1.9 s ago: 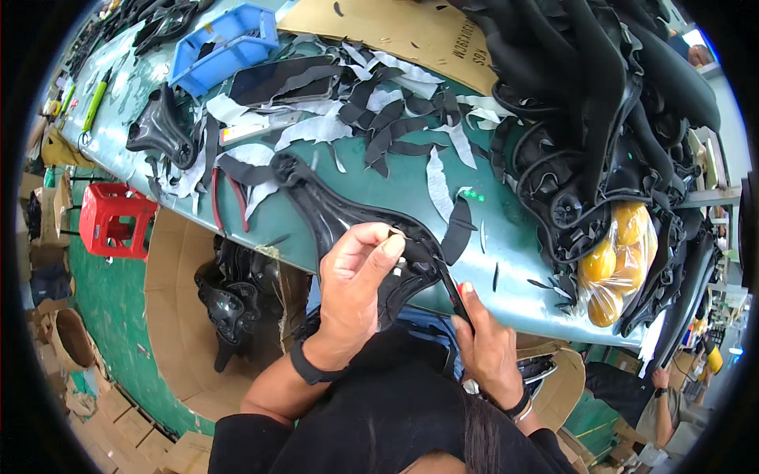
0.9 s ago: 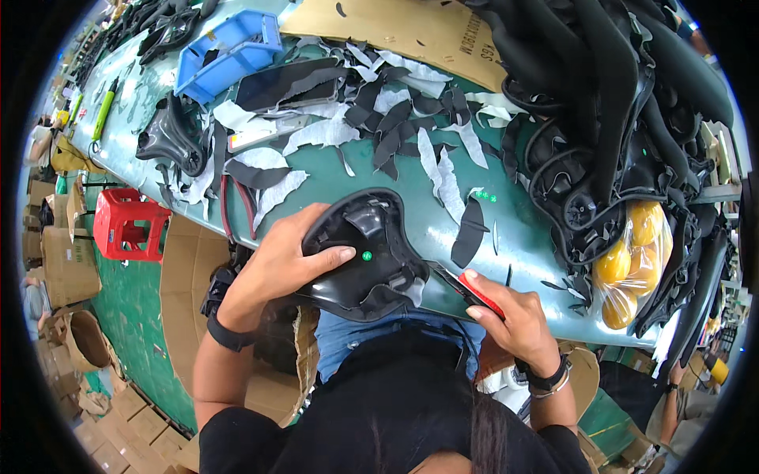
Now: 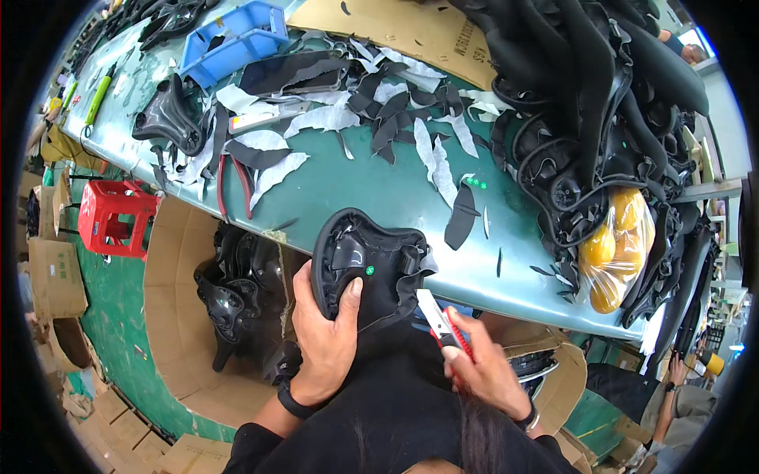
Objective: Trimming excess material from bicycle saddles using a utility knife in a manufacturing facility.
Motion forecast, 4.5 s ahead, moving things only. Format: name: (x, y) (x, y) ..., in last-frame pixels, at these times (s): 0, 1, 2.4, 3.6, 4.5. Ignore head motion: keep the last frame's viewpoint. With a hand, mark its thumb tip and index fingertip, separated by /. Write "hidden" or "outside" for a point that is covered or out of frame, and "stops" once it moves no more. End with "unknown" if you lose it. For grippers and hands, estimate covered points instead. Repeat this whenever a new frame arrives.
red utility knife: (446, 331) (499, 202) (538, 221) (507, 260) (476, 276)
black bicycle saddle: (368, 270) (427, 250) (306, 159) outside outside
black bicycle saddle: hidden hidden hidden (350, 56) (421, 204)
left hand: (357, 279)/(320, 257) (435, 193)/(420, 196) (259, 147)/(262, 135) (312, 2)/outside (409, 266)/(411, 228)
right hand: (450, 346)/(459, 303) (501, 228)/(502, 176) (500, 241)/(518, 216) (488, 276)/(496, 256) (484, 321)/(481, 278)

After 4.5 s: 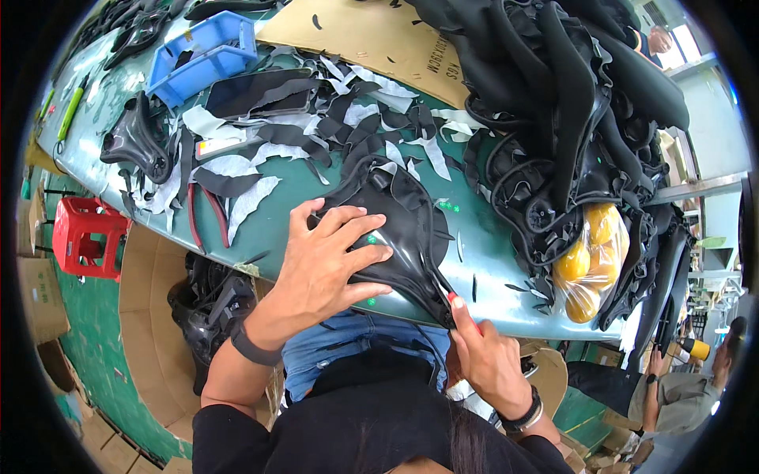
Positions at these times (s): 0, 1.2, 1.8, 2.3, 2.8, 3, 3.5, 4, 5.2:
red utility knife: (449, 296) (410, 313) (428, 274) (432, 265) (434, 320) (466, 314) (449, 311) (446, 292) (450, 274)
black bicycle saddle: (391, 231) (369, 236) (326, 251) (317, 253) (332, 251) (330, 254) (327, 253) (320, 255) (352, 227)
left hand: (382, 292)/(383, 255) (353, 256)/(305, 214) (376, 252)/(356, 264) (375, 274)/(363, 277) (374, 275)/(359, 288) (379, 285)/(362, 297) (373, 274)/(354, 290) (420, 247)/(402, 260) (330, 253)/(318, 200)
right hand: (460, 339)/(455, 298) (416, 327)/(422, 294) (428, 294)/(432, 261) (450, 287)/(410, 262) (440, 344)/(434, 311) (456, 333)/(457, 295) (446, 332)/(433, 303) (446, 314)/(437, 276) (442, 296)/(451, 260)

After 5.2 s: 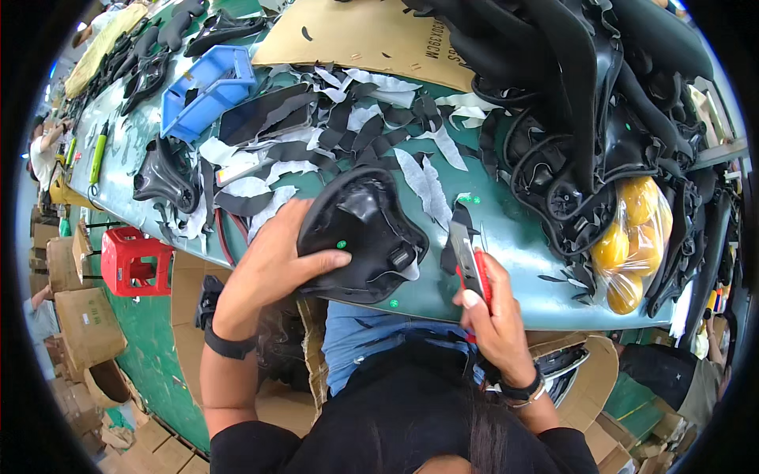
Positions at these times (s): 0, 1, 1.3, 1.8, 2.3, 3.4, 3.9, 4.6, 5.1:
red utility knife: (472, 270) (449, 335) (451, 233) (463, 259) (479, 310) (488, 265) (492, 289) (473, 334) (484, 266)
black bicycle saddle: (356, 237) (368, 280) (374, 283) (379, 267) (357, 261) (405, 292) (412, 298) (420, 297) (404, 291)
left hand: (346, 261)/(331, 210) (361, 302)/(327, 280) (368, 313)/(333, 282) (392, 290)/(380, 244) (427, 291)/(425, 278) (370, 314)/(348, 298) (460, 244)/(447, 243) (357, 155)/(364, 151) (371, 297)/(337, 266)
right hand: (464, 294)/(474, 255) (444, 352)/(460, 304) (430, 271)/(454, 213) (441, 291)/(451, 257) (482, 324)/(489, 277) (495, 284)/(483, 236) (492, 309)/(490, 263) (464, 361)/(486, 311) (481, 287)/(491, 258)

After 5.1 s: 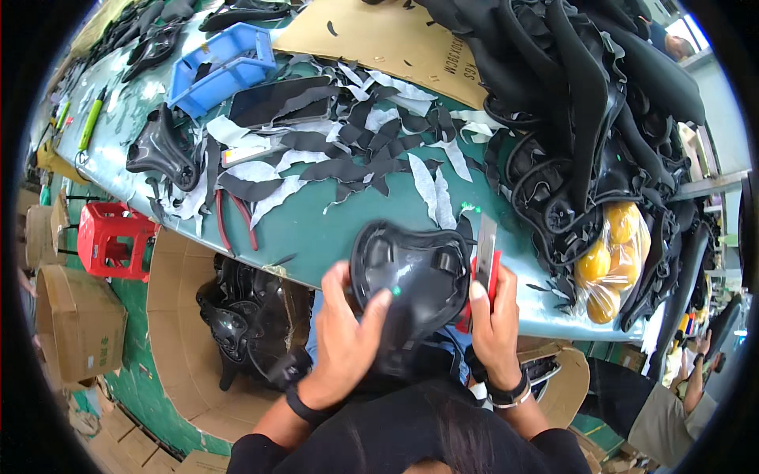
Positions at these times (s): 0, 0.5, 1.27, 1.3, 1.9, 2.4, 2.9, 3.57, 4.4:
red utility knife: (484, 270) (461, 271) (436, 229) (435, 229) (533, 244) (488, 252) (488, 259) (530, 268) (460, 269)
black bicycle saddle: (407, 288) (393, 272) (390, 277) (389, 277) (385, 268) (209, 29) (197, 11) (197, 11) hidden
black bicycle saddle: hidden hidden hidden hidden hidden outside outside (388, 148) (405, 233)
left hand: (379, 290)/(346, 258) (398, 236)/(386, 208) (401, 239)/(390, 210) (401, 239)/(390, 210) (392, 258)/(373, 224) (206, 32)/(223, 38) outside (283, 166)/(298, 136) (400, 289)/(403, 246)
right hand: (480, 289)/(490, 264) (462, 300)/(470, 255) (437, 265)/(462, 213) (436, 261)/(457, 210) (503, 275)/(524, 240) (475, 272)/(484, 246) (473, 273)/(486, 254) (515, 272)/(527, 250) (467, 303)/(469, 259)

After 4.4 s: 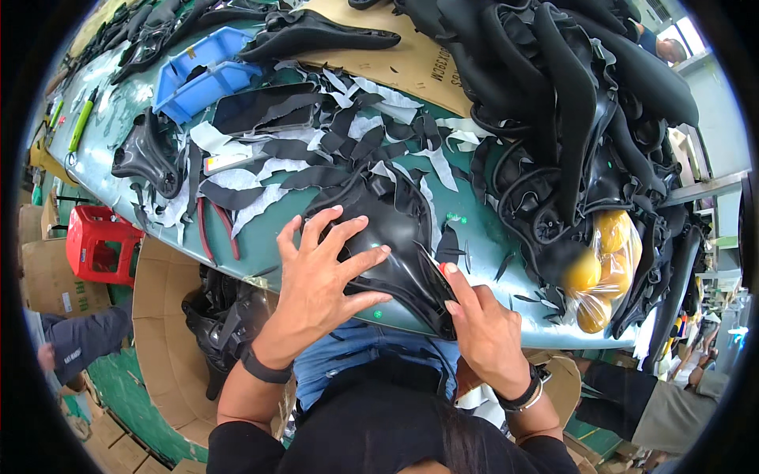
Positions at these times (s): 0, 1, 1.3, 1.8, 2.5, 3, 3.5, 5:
red utility knife: (444, 280) (471, 324) (491, 290) (456, 267) (458, 277) (466, 292) (448, 321) (432, 305)
black bicycle saddle: (385, 243) (386, 248) (379, 242) (369, 272) (335, 256) (340, 254) (349, 253) (345, 268)
left hand: (382, 301)/(383, 257) (369, 298)/(365, 249) (352, 283)/(303, 240) (361, 234)/(356, 216) (389, 278)/(379, 286) (398, 288)/(385, 296) (393, 272)/(388, 293) (332, 279)/(319, 242)
right hand: (452, 314)/(453, 269) (479, 350)/(451, 313) (472, 319)/(484, 281) (446, 288)/(454, 259) (473, 300)/(436, 271) (466, 312)/(442, 285) (451, 345)/(455, 302) (441, 326)/(432, 286)

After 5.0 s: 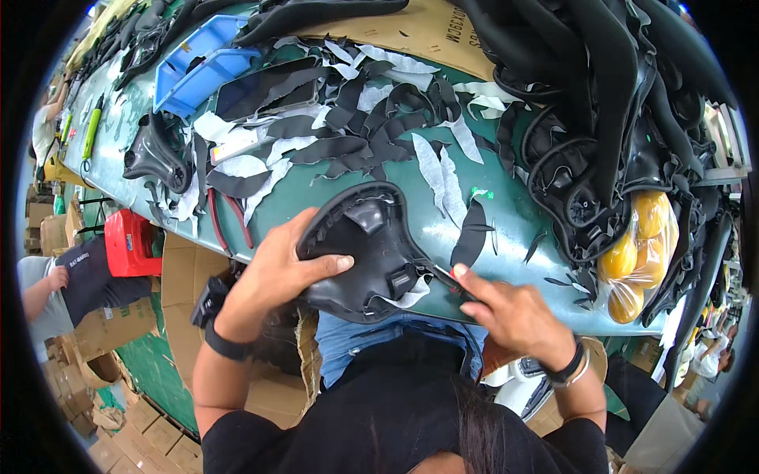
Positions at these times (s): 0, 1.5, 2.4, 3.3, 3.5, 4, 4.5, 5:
red utility knife: (457, 288) (483, 188) (481, 274) (562, 249) (529, 255) (552, 261) (506, 279) (488, 295)
black bicycle saddle: (362, 251) (407, 269) (401, 272) (232, 72) outside outside hidden hidden
black bicycle saddle: (308, 12) (308, 12) (308, 12) (308, 12) (308, 12) (317, 32) (419, 220) (432, 226)
gray-backed trim strip: (409, 295) (443, 218) (398, 201) (288, 189) stops
left hand: (349, 263)/(337, 222) (436, 329)/(439, 340) (385, 196)/(381, 230) (176, 106)/(202, 103) (275, 36)/(253, 8) (302, 105)/(287, 58) (391, 285)/(394, 244) (406, 291)/(407, 246)
right hand: (466, 310)/(456, 268) (463, 232)/(473, 184) (486, 316)/(484, 262) (508, 257)/(534, 231) (502, 266)/(521, 242) (528, 268)/(541, 251) (496, 298)/(513, 261) (481, 329)/(492, 283)

